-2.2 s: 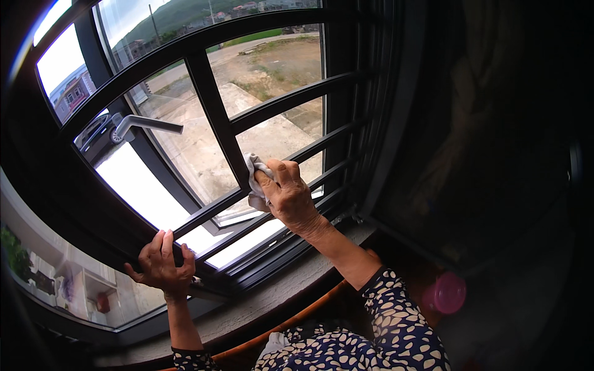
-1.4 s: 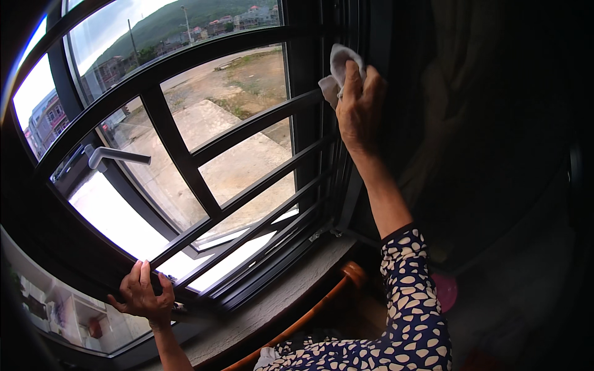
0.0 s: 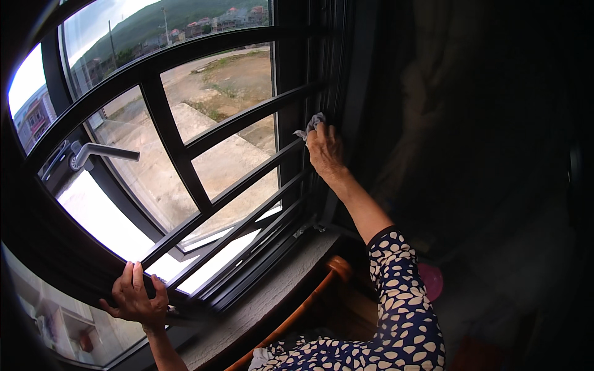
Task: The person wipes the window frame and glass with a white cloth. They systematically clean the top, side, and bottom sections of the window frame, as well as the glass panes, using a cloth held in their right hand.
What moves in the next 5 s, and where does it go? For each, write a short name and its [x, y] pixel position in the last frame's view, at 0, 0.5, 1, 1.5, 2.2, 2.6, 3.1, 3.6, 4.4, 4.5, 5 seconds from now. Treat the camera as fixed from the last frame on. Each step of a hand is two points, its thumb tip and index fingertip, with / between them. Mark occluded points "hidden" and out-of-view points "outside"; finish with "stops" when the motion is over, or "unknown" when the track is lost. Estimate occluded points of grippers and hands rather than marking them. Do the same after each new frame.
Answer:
white cleaning cloth: [313, 126] [324, 130] [310, 197] [305, 136] [348, 96] [346, 149] [338, 44] [326, 119] [328, 30] [316, 74] [306, 39]
right hand: [314, 140]/[315, 136] [316, 146]/[323, 134] [314, 197]/[312, 191] [308, 140]/[306, 131] [342, 112]/[346, 101] [327, 151]/[328, 149] [341, 61]/[341, 65] [329, 119]/[329, 116] [322, 44]/[323, 41] [320, 55]/[321, 51] [302, 34]/[299, 17]

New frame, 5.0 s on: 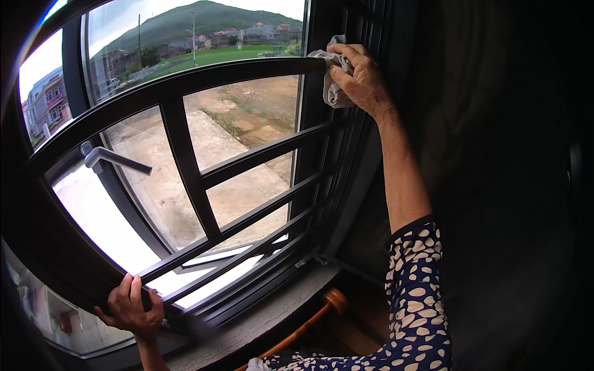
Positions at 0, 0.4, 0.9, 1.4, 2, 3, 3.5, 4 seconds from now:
white cleaning cloth: [335, 74] [264, 69] [354, 15] [318, 3] [304, 56] [236, 76] [206, 82] [150, 101]
left hand: [146, 291]/[136, 280] [144, 290]/[136, 280] [144, 292]/[136, 283] [147, 290]/[137, 282] [149, 290]/[140, 282] [157, 289]/[146, 282] stops
right hand: [331, 68]/[330, 49] [263, 80]/[257, 51] [354, 3]/outside outside [309, 40]/[297, 29] [231, 73]/[220, 53] [197, 84]/[189, 61] [140, 105]/[134, 80]

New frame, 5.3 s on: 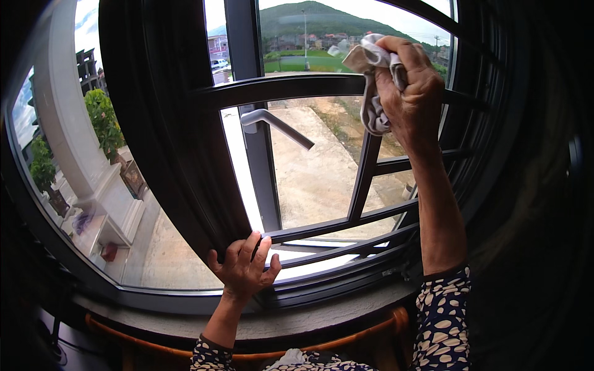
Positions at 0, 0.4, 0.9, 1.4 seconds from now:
white cleaning cloth: [375, 77] [312, 80] [417, 85] [438, 94]
right hand: [371, 63]/[371, 43] [308, 93]/[309, 67] [406, 76]/[406, 54] [430, 101]/[429, 78]

